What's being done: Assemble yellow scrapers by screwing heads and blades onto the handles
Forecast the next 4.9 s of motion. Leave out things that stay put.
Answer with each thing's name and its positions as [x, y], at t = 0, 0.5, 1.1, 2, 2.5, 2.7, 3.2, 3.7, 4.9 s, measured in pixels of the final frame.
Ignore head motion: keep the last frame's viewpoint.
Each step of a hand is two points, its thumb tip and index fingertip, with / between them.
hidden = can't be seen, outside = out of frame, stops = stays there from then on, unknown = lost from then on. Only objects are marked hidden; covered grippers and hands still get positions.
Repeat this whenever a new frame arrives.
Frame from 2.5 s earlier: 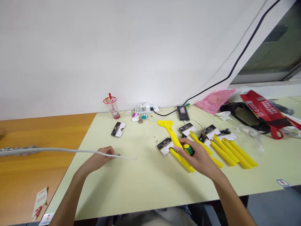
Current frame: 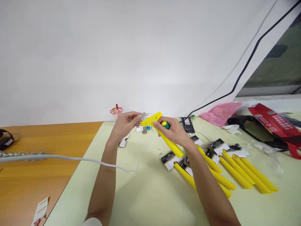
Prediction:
yellow scraper: [164, 136] [164, 135] [163, 135] [158, 138] [157, 147] [145, 148] [129, 159] [111, 155] [129, 172]
green and yellow screwdriver: [166, 126] [167, 125] [165, 125] [160, 128] [161, 138] [176, 151] [190, 172] [185, 164] [171, 152]
yellow scraper: [182, 172] [182, 172] [182, 172] [182, 172] [182, 172] [182, 172] [180, 164] [174, 153] [162, 151]
black and white cardboard sleeve: [171, 160] [171, 160] [171, 160] [171, 160] [171, 160] [171, 160] [171, 153] [172, 141] [155, 150]
left hand: [145, 115]/[144, 117] [144, 114]/[143, 115] [144, 114]/[143, 115] [150, 117]/[150, 119] [151, 132]/[151, 126] [140, 136]/[138, 132] [125, 153]/[121, 150] [105, 152]/[101, 152] [158, 135]/[155, 136]
right hand: [153, 121]/[159, 130] [154, 121]/[159, 130] [153, 122]/[158, 130] [148, 126]/[153, 134] [151, 136]/[154, 143] [166, 150]/[167, 149] [182, 171]/[184, 170] [170, 156]/[176, 154] [157, 157]/[157, 141]

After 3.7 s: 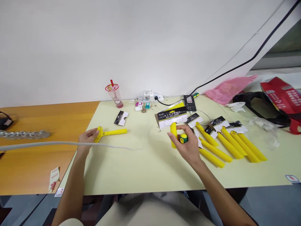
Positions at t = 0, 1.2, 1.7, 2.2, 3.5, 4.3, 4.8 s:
yellow scraper: [110, 133] [129, 147] stops
green and yellow screwdriver: [183, 139] [170, 128] [182, 142] hidden hidden [201, 81] [208, 84]
yellow scraper: [174, 129] [162, 122] [156, 129] [157, 139] [155, 148] [191, 62] [229, 36]
black and white cardboard sleeve: [172, 117] [154, 123] [156, 135] hidden [128, 94] [141, 77] [155, 73]
left hand: [104, 130]/[100, 131] [157, 111]/[153, 113] [156, 118]/[154, 118] [160, 126]/[155, 127] [131, 102]/[122, 94] [143, 91]/[140, 90] [152, 103]/[150, 85]
right hand: [169, 132]/[175, 130] [156, 133]/[156, 118] [170, 139]/[170, 144] unknown

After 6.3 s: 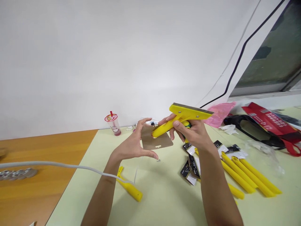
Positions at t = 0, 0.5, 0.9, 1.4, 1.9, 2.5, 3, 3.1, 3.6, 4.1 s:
green and yellow screwdriver: [186, 125] [184, 126] [194, 123] [200, 125] [201, 126] [203, 120] [179, 124] [179, 124] [182, 127] [188, 137]
yellow scraper: [174, 122] [169, 123] [175, 119] [178, 123] [178, 124] [180, 115] [164, 114] [163, 117] [159, 122] [165, 154]
black and white cardboard sleeve: [156, 137] [154, 136] [154, 128] [163, 140] [162, 138] [159, 127] [148, 121] [153, 124] [156, 127] [166, 147]
left hand: [159, 159]/[153, 119] [153, 139]/[155, 129] [156, 139]/[151, 124] [164, 147]/[160, 133] [163, 144]/[159, 126] [153, 125]/[156, 121] [147, 122]/[143, 118] [152, 127]/[147, 123] [160, 135]/[156, 130] [173, 154]/[169, 141]
right hand: [171, 123]/[165, 124] [171, 122]/[162, 121] [174, 117]/[171, 113] [177, 122]/[178, 116] [178, 123]/[179, 116] [181, 110]/[184, 108] [164, 111]/[168, 111] [162, 113]/[165, 113] [164, 113]/[169, 120] [171, 140]/[169, 136]

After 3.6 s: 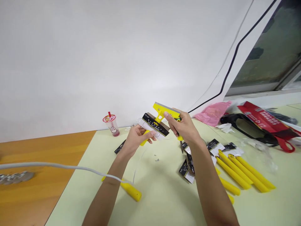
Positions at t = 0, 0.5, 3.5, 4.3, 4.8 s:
green and yellow screwdriver: [179, 126] [185, 135] [171, 184] stops
yellow scraper: [158, 121] [164, 154] [184, 183] stops
black and white cardboard sleeve: [154, 127] [164, 146] [181, 168] stops
white tissue: hidden hidden outside [171, 221] outside
left hand: [158, 134]/[154, 130] [171, 152]/[167, 140] outside [158, 204]/[152, 199] unknown
right hand: [162, 113]/[167, 119] [169, 139]/[167, 136] outside outside/[184, 218] [201, 225]/outside

